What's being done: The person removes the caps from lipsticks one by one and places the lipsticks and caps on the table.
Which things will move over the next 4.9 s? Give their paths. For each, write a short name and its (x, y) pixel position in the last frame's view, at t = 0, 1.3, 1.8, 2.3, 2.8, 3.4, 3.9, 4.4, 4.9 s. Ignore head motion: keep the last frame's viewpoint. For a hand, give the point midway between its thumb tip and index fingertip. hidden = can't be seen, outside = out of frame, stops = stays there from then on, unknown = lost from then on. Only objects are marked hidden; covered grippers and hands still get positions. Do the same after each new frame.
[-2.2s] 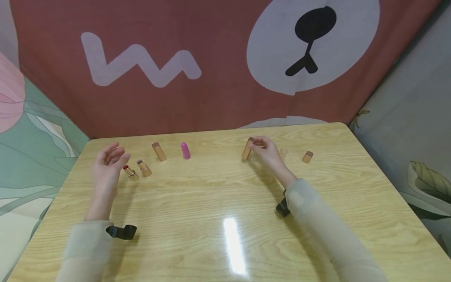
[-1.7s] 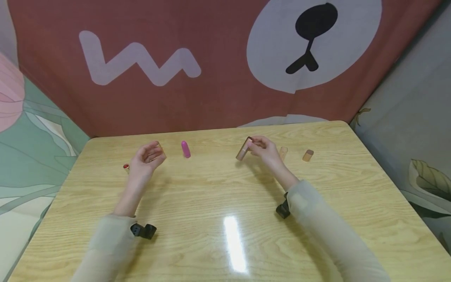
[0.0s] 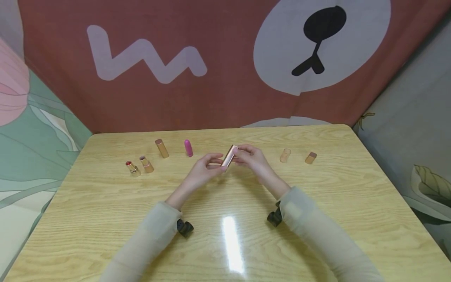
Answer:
rose-gold lipstick base: (226, 164) (225, 167) (223, 165) (223, 164) (224, 164) (226, 164) (221, 164) (219, 163) (216, 163)
rose-gold lipstick cap: (232, 152) (229, 154) (229, 155) (229, 156) (232, 155) (239, 148) (246, 147) (250, 146) (253, 146)
right hand: (236, 149) (234, 150) (233, 152) (234, 154) (235, 153) (243, 146) (250, 144) (254, 144) (258, 143)

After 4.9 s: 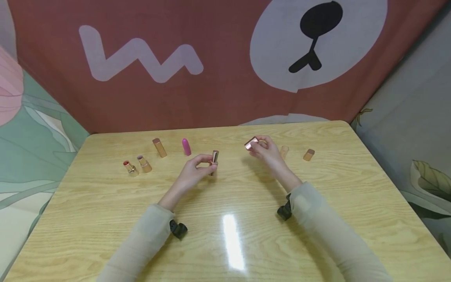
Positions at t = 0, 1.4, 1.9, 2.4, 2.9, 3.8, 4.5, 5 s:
rose-gold lipstick base: (214, 161) (206, 160) (200, 159) (199, 161) (199, 162) stops
rose-gold lipstick cap: (251, 144) (258, 144) (258, 145) (256, 148) (256, 150) (256, 151) stops
left hand: (216, 162) (207, 162) (202, 161) (200, 162) (201, 163) stops
right hand: (255, 141) (260, 142) (261, 144) (259, 146) (258, 147) (257, 151) stops

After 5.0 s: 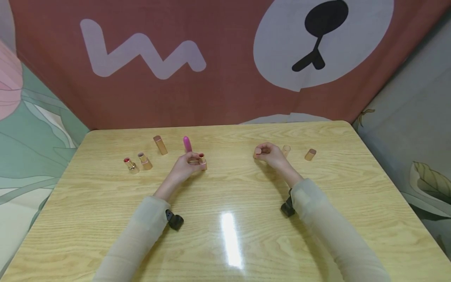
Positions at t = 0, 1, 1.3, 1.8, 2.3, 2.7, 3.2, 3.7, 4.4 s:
pink lipstick base: (189, 149) (189, 149) (189, 149) (189, 149) (189, 150) (189, 150) (192, 142) (201, 140) (223, 151)
pink lipstick cap: (187, 141) (187, 141) (187, 141) (187, 141) (186, 142) (184, 142) (182, 135) (190, 131) (211, 140)
left hand: (205, 162) (187, 143) (185, 139) (187, 140) (188, 140) (185, 140) (182, 133) (191, 128) (214, 137)
right hand: (258, 153) (258, 153) (258, 152) (257, 152) (258, 152) (258, 151) (260, 146) (254, 138) (235, 143)

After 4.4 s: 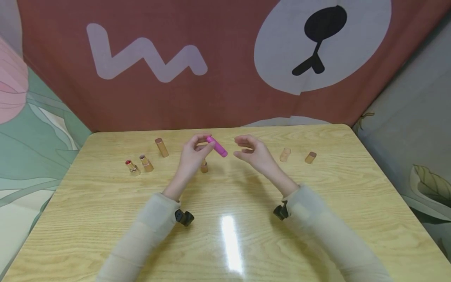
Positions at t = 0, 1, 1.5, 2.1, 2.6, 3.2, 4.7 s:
pink lipstick base: (223, 153) (230, 157) (231, 155) (230, 154) (230, 156) (229, 158) (234, 155)
pink lipstick cap: (212, 142) (221, 146) (222, 146) (219, 145) (222, 145) (218, 141) (203, 139)
left hand: (215, 139) (224, 144) (226, 145) (224, 144) (228, 145) (223, 140) (208, 137)
right hand: (236, 145) (229, 155) (231, 155) (229, 154) (230, 156) (230, 159) (235, 157)

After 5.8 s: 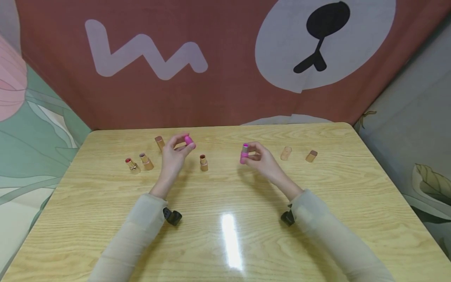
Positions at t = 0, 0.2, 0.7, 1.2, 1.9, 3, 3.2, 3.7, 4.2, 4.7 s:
pink lipstick base: (244, 154) (247, 154) (250, 155) (252, 156) (255, 157) (254, 159) stops
pink lipstick cap: (189, 141) (190, 143) (192, 148) (194, 151) (193, 155) (192, 158) stops
left hand: (194, 140) (194, 142) (196, 147) (197, 150) (197, 155) (197, 158) (197, 158) (195, 156) (188, 150) (182, 143)
right hand: (245, 153) (247, 154) (252, 155) (253, 155) (257, 158) (255, 161) (255, 161) (255, 163) stops

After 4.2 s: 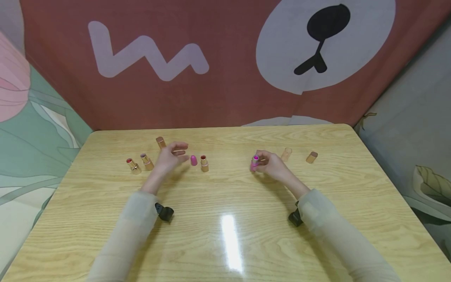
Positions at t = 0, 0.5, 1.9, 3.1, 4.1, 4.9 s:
capped gold lipstick tube: (161, 144) (161, 144) (161, 144) (163, 146) (163, 141) (192, 137)
left hand: (188, 151) (183, 143) (160, 135) (163, 140) (161, 132) (188, 126)
right hand: (256, 165) (255, 166) (256, 167) (256, 168) (263, 151) (253, 137)

